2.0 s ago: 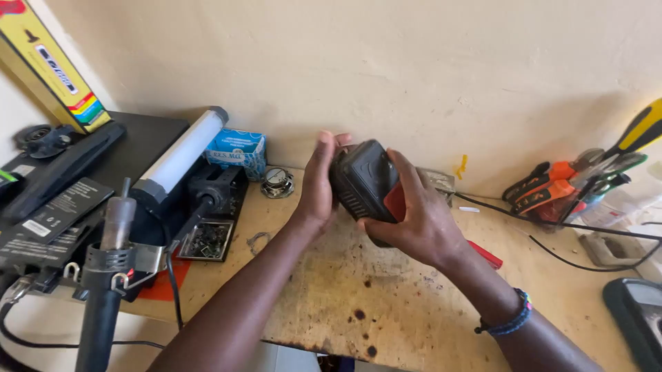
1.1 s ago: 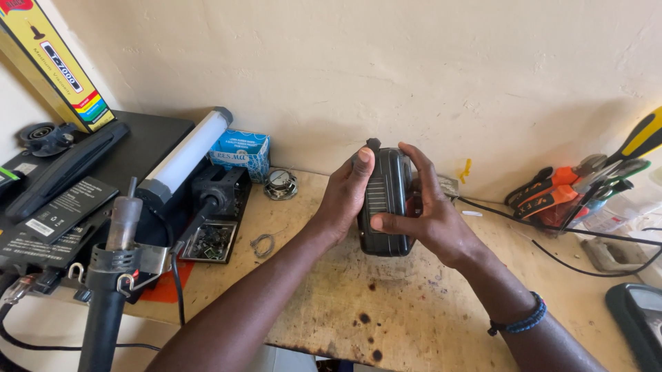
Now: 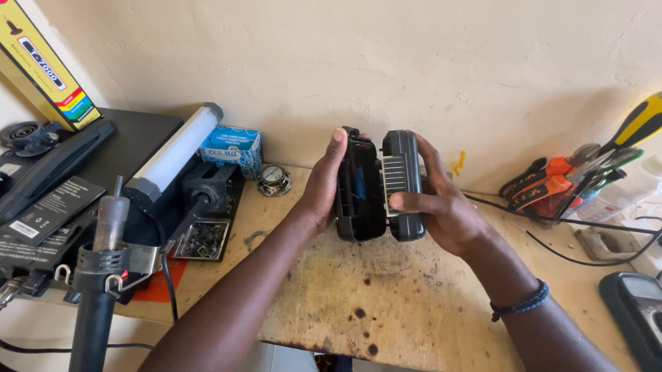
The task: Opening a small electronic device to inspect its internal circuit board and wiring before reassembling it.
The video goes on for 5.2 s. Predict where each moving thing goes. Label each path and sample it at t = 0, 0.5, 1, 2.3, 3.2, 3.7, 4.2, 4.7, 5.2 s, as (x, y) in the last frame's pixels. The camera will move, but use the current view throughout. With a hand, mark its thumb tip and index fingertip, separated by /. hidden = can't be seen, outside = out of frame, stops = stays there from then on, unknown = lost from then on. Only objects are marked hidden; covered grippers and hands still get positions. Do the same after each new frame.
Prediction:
black casing half with blue battery: (359, 187) (356, 189) (343, 186) (335, 187) (338, 187) (342, 188) (343, 189) (343, 195) (341, 200)
black casing half with speaker: (402, 186) (409, 188) (398, 194) (385, 217) (401, 219) stops
small green circuit board: hidden (355, 144) (344, 143) (346, 148) (352, 147) (355, 146) (359, 148) (363, 155) (365, 160)
left hand: (343, 126)/(371, 128) (333, 130)/(369, 132) (336, 125)/(361, 137) (332, 128)/(346, 146) (348, 121)/(368, 142) (347, 120)/(371, 144) (340, 127)/(368, 145) (362, 133)/(376, 153) (361, 138)/(375, 156)
right hand: (387, 200)/(406, 130) (402, 200)/(405, 135) (410, 189)/(394, 158) (403, 199)/(407, 184) (346, 161)/(359, 154) (359, 162)/(362, 161) (381, 151)/(373, 148) (370, 158)/(369, 157) (375, 159)/(377, 166)

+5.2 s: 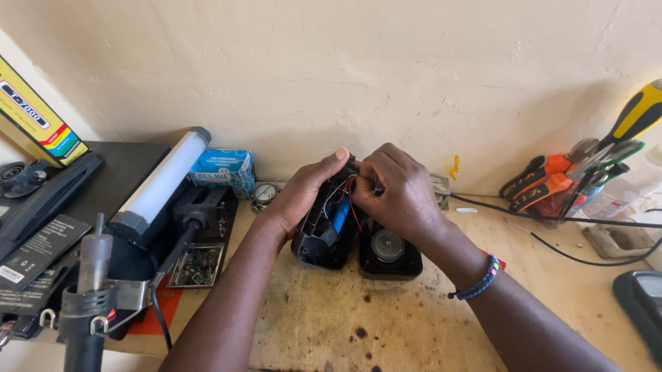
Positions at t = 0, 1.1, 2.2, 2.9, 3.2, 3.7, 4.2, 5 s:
small green circuit board: (354, 173) (390, 192) (374, 171) (371, 177) stops
left hand: (346, 152)/(363, 168) (345, 173)/(340, 190) (358, 177)/(363, 154) (354, 181)/(361, 160) (354, 183)/(361, 161) (356, 183)/(363, 162) (354, 178)/(358, 157) (341, 186)/(341, 163)
right hand: (364, 170)/(366, 178) (379, 211)/(392, 181) (382, 186)/(389, 156) (387, 187)/(392, 162) (389, 186)/(394, 164) (395, 184)/(393, 169) (380, 193)/(387, 167) (387, 182)/(387, 174)

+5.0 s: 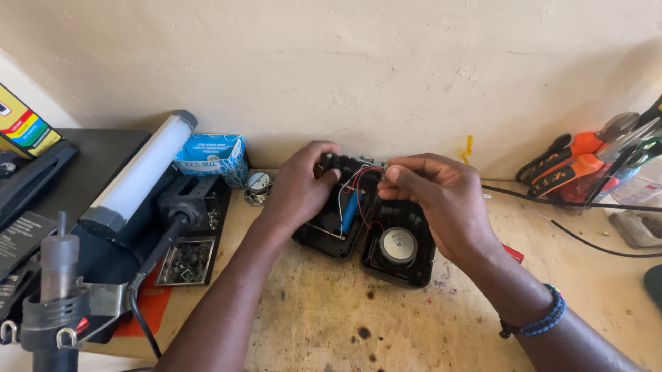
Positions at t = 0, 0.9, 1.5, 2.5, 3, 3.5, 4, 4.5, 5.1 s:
black casing half with blue battery: (335, 210) (348, 193) (346, 195) (328, 227) stops
small green circuit board: (370, 163) (362, 177) (362, 177) (386, 164) (376, 167) (374, 166) (373, 166) (372, 167) (379, 163)
left hand: (339, 175)/(339, 149) (330, 157)/(321, 125) (327, 159)/(320, 123) (362, 175)/(367, 163) (360, 168)/(352, 154) (351, 164)/(354, 156) (351, 165)/(354, 155) (351, 165)/(354, 154) (360, 164)/(367, 162)
right hand: (390, 171)/(391, 162) (378, 190)/(384, 163) (378, 190)/(383, 168) (396, 182)/(407, 158) (393, 177)/(392, 164) (397, 165)/(383, 182) (396, 164)/(382, 183) (394, 167)/(383, 183) (393, 179)/(395, 159)

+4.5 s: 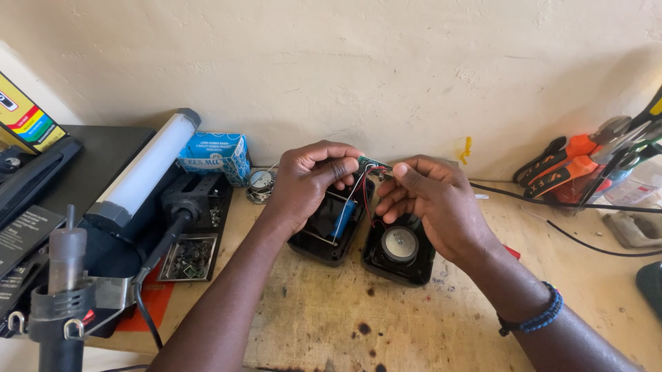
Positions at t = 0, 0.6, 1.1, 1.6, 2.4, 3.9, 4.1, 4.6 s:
small green circuit board: (374, 165) (381, 162) (385, 164) (382, 170) (385, 171) (386, 172) (385, 174) (380, 183)
left hand: (354, 163)/(357, 153) (363, 163)/(370, 161) (369, 174)/(366, 167) (373, 177)/(372, 172) (379, 188)/(375, 170) (388, 190)/(383, 185) (388, 197)/(380, 192) (382, 210)/(371, 205)
right hand: (396, 166)/(385, 181) (395, 177)/(397, 158) (385, 184)/(398, 165) (375, 191)/(381, 161) (398, 174)/(390, 159) (398, 173)/(396, 154) (395, 175)/(393, 158) (387, 182)/(384, 166)

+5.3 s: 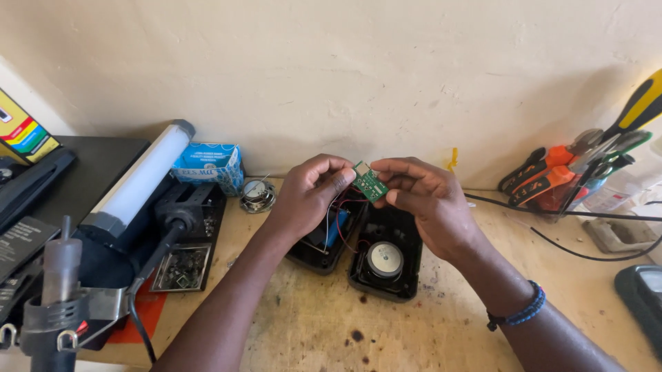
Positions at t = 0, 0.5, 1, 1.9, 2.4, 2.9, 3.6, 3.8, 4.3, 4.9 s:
small green circuit board: (368, 182) (360, 185) (358, 189) (338, 183) (331, 183) (347, 201) stops
left hand: (354, 171)/(355, 171) (347, 172)/(354, 169) (349, 170)/(357, 167) (334, 172)/(344, 175) (333, 168)/(345, 169) (353, 185)/(364, 186) (346, 180)/(357, 181) stops
right hand: (383, 197)/(376, 166) (377, 197)/(373, 178) (372, 197)/(366, 183) (381, 180)/(375, 167) (400, 166)/(397, 170) (394, 173)/(391, 178) (379, 239)/(383, 236) (379, 243)/(385, 239) (389, 234)/(387, 228) (383, 243)/(385, 240)

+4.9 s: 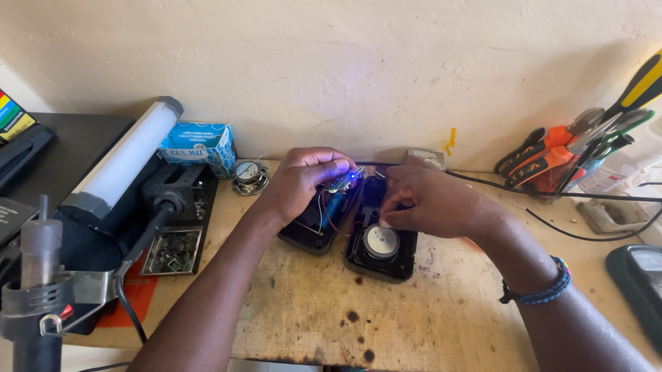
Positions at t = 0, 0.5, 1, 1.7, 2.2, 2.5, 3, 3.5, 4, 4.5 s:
right hand: (382, 225)/(384, 222) (400, 202)/(398, 197) (446, 143)/(448, 140) (430, 140)/(435, 144) stops

